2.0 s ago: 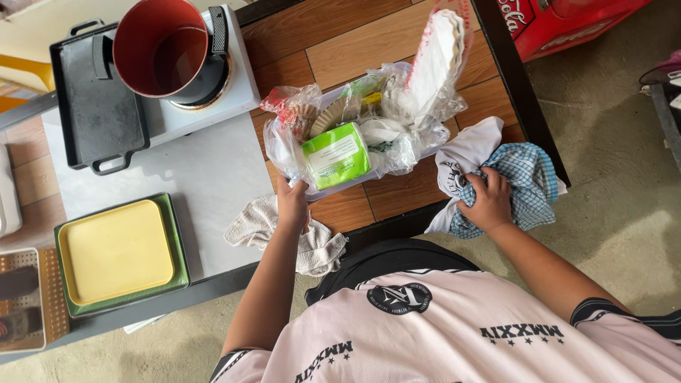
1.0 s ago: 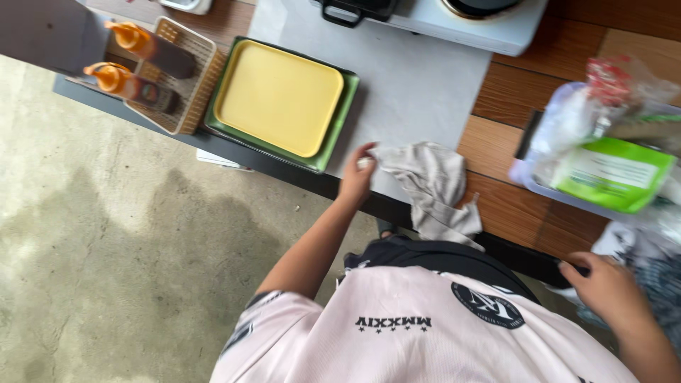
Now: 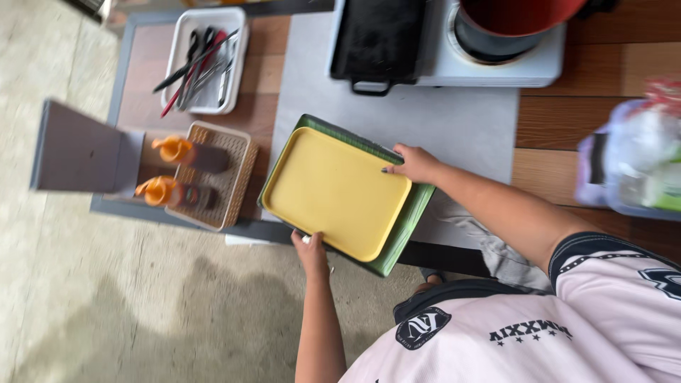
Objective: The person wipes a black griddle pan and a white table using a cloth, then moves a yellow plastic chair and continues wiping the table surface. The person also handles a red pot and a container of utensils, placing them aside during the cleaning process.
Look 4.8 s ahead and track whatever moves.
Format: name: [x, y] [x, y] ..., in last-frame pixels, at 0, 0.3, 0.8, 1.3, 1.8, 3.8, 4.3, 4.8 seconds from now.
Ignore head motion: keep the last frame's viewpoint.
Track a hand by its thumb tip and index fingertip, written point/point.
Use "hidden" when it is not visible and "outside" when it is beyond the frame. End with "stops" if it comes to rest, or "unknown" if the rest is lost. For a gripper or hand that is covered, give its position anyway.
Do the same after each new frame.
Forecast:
stack of yellow and green trays: [338, 194] [367, 155] outside outside outside [647, 31] stops
white stove with griddle and red pot: [442, 48] [442, 48] [442, 48] [442, 48] [442, 48] [442, 48] [442, 48] [444, 31]
crumpled white tissue: [306, 239] [296, 213] outside hidden hidden hidden hidden [316, 121]
left hand: [318, 231]/[302, 223] [317, 209]/[294, 187] outside outside outside [418, 150]/[412, 129] [327, 161]/[328, 143] [316, 84]/[319, 77]
right hand: [381, 170]/[391, 151] [439, 126]/[453, 100] outside outside outside unknown

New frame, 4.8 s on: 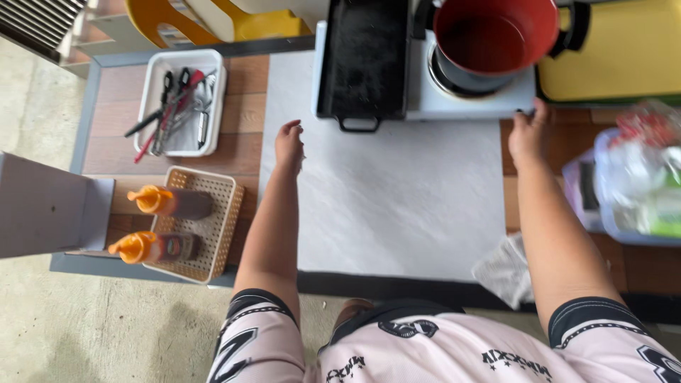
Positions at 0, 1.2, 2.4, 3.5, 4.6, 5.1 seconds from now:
stack of yellow and green trays: [615, 51] [615, 51] [582, 71] [608, 87] [574, 90] hidden
white stove with griddle and red pot: [424, 69] [383, 83] [354, 81] [351, 86] [365, 79] [378, 73]
crumpled white tissue: [301, 157] hidden [230, 152] hidden hidden hidden
left hand: [300, 122]/[302, 114] [280, 102]/[286, 118] [210, 132]/[223, 121] [253, 117]/[260, 121] [264, 107]/[277, 108] [191, 83]/[190, 75]
right hand: [516, 104]/[530, 89] [487, 88]/[486, 83] [495, 90]/[504, 73] [584, 114]/[621, 147] [571, 107]/[604, 127] [477, 154]/[491, 153]

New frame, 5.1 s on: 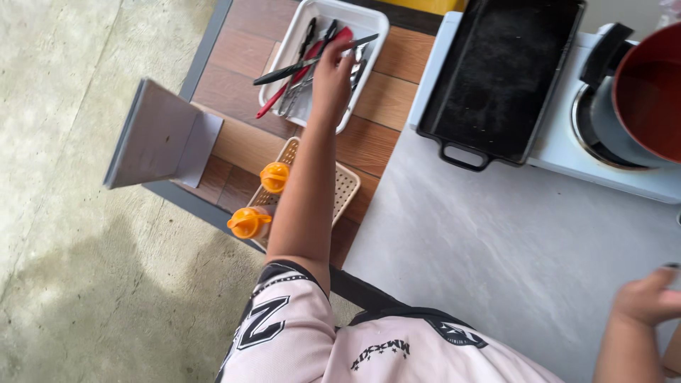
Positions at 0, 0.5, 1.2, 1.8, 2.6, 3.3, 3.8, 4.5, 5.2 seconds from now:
white tub of utensils: [325, 62] [325, 62] [330, 69] [335, 24] outside outside outside outside outside
long black utensil: [311, 62] [319, 56] [298, 57] stops
crumpled white tissue: hidden hidden hidden [260, 155] [481, 220] outside [512, 214] [540, 233] [538, 246]
left hand: [354, 51]/[354, 40] [278, 85]/[275, 66] [276, 96]/[270, 103] [244, 120]/[242, 96] [516, 162]/[552, 146] outside [518, 155]/[547, 156] [544, 182]/[570, 183] [546, 209]/[559, 198]
right hand: [659, 258]/[676, 264] [379, 148]/[370, 134] [364, 95]/[370, 81] [381, 73]/[388, 39] outside outside outside outside outside

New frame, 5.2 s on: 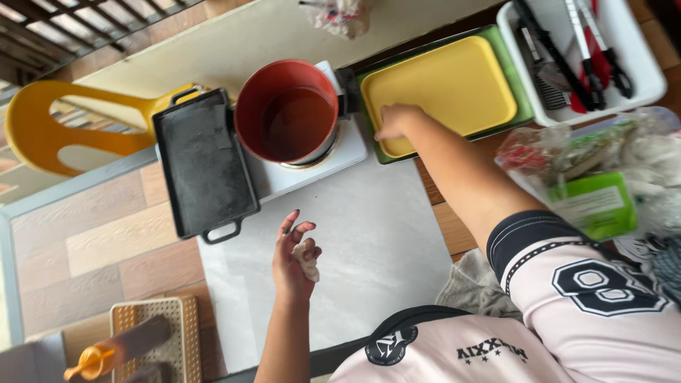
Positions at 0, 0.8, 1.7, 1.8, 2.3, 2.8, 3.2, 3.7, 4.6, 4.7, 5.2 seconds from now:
stack of yellow and green trays: [442, 94] [402, 122] [402, 122] [408, 121] [416, 109] [377, 146] stops
white stove with griddle and red pot: [259, 144] [257, 150] [250, 159] [254, 158] [249, 157] [247, 178] stops
off-white wiping rag: [471, 285] [471, 285] [471, 285] [471, 285] [471, 285] [471, 285] [471, 285] [471, 285] [437, 212] [432, 211] [312, 224]
crumpled white tissue: [306, 261] [207, 255] [201, 248] [199, 253] [198, 250] [262, 276] [459, 261] [384, 304] [294, 347] [290, 355] outside
left hand: [285, 236]/[296, 218] [182, 240]/[189, 236] [190, 220]/[193, 220] [189, 221]/[192, 221] [170, 237]/[188, 230] [259, 273]/[258, 249] [418, 311]/[430, 273] [376, 289]/[393, 278] [290, 344]/[295, 330] [287, 353]/[292, 337] outside
right hand: [377, 140]/[385, 116] [357, 142]/[358, 118] [353, 150]/[354, 128] [376, 162]/[370, 138] [389, 171]/[380, 149] [370, 226]/[365, 199] [454, 265]/[448, 252] [393, 314]/[384, 286] [408, 198]/[421, 175] [412, 203]/[413, 177] [298, 227]/[285, 210]

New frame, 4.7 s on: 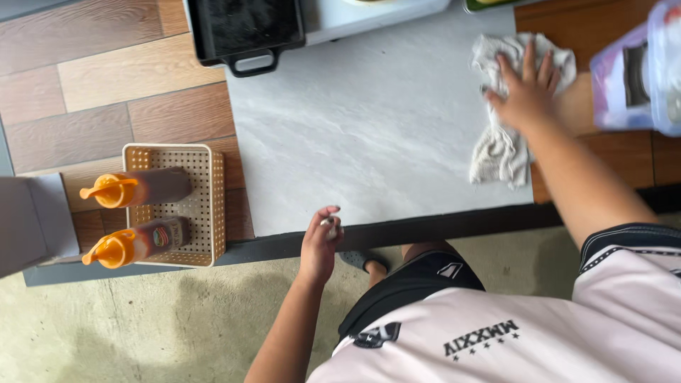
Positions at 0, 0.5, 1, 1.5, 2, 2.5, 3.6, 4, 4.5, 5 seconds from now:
off-white wiping rag: [513, 101] [362, 98] [291, 257] [292, 219] [573, 192] [565, 158] [442, 192] [543, 180] [469, 191] [595, 175]
beige basket with two sauce bottles: [173, 205] [173, 205] [173, 205] [173, 205] [173, 205] [173, 205] [280, 164] [394, 125] [424, 102] [495, 119]
crumpled white tissue: [332, 227] [309, 277] [277, 313] [270, 280] [344, 256] [273, 281] hidden hidden hidden hidden
left hand: [330, 225]/[335, 211] [305, 274]/[306, 262] [274, 309]/[276, 297] [274, 278]/[275, 267] [347, 257]/[353, 248] [272, 278]/[260, 258] [244, 186]/[245, 175] [332, 137]/[330, 125] [343, 111]/[341, 94] [459, 185]/[470, 177]
right hand: [493, 87]/[503, 55] [348, 99]/[337, 74] [290, 275]/[272, 277] [275, 253]/[262, 227] [549, 200]/[562, 181] [559, 172]/[574, 148] [435, 206]/[435, 188] [530, 194]/[534, 174] [441, 210]/[442, 193] [576, 178]/[587, 171]

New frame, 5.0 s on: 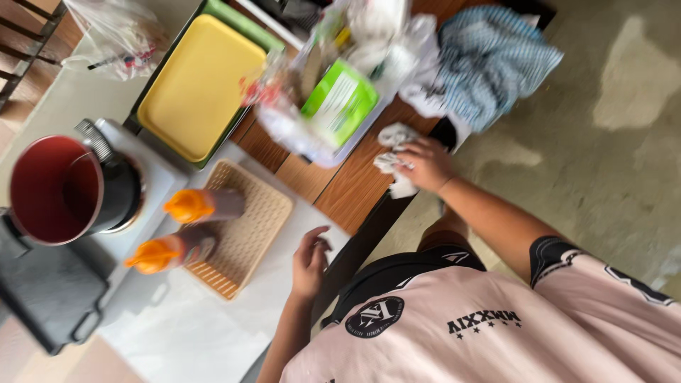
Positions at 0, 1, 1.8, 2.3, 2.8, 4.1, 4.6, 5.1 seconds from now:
white tub of utensils: hidden outside outside outside outside outside outside [269, 32]
off-white wiping rag: [399, 157] [474, 37] [461, 37] [452, 37] outside outside stops
blue checked and white cloth bundle: [484, 66] [434, 191] [510, 117] [561, 123] [497, 106] [423, 74] [430, 63] [421, 82]
crumpled white tissue: hidden hidden hidden hidden hidden [360, 63] [350, 50] outside
left hand: [320, 245]/[325, 231] [460, 216]/[419, 196] [560, 97]/[522, 124] [615, 106]/[593, 135] [539, 88]/[520, 119] [410, 81]/[404, 106] [428, 65]/[419, 83] [282, 16]/[270, 18]
right hand: [397, 165]/[398, 155] [455, 91]/[441, 62] unknown

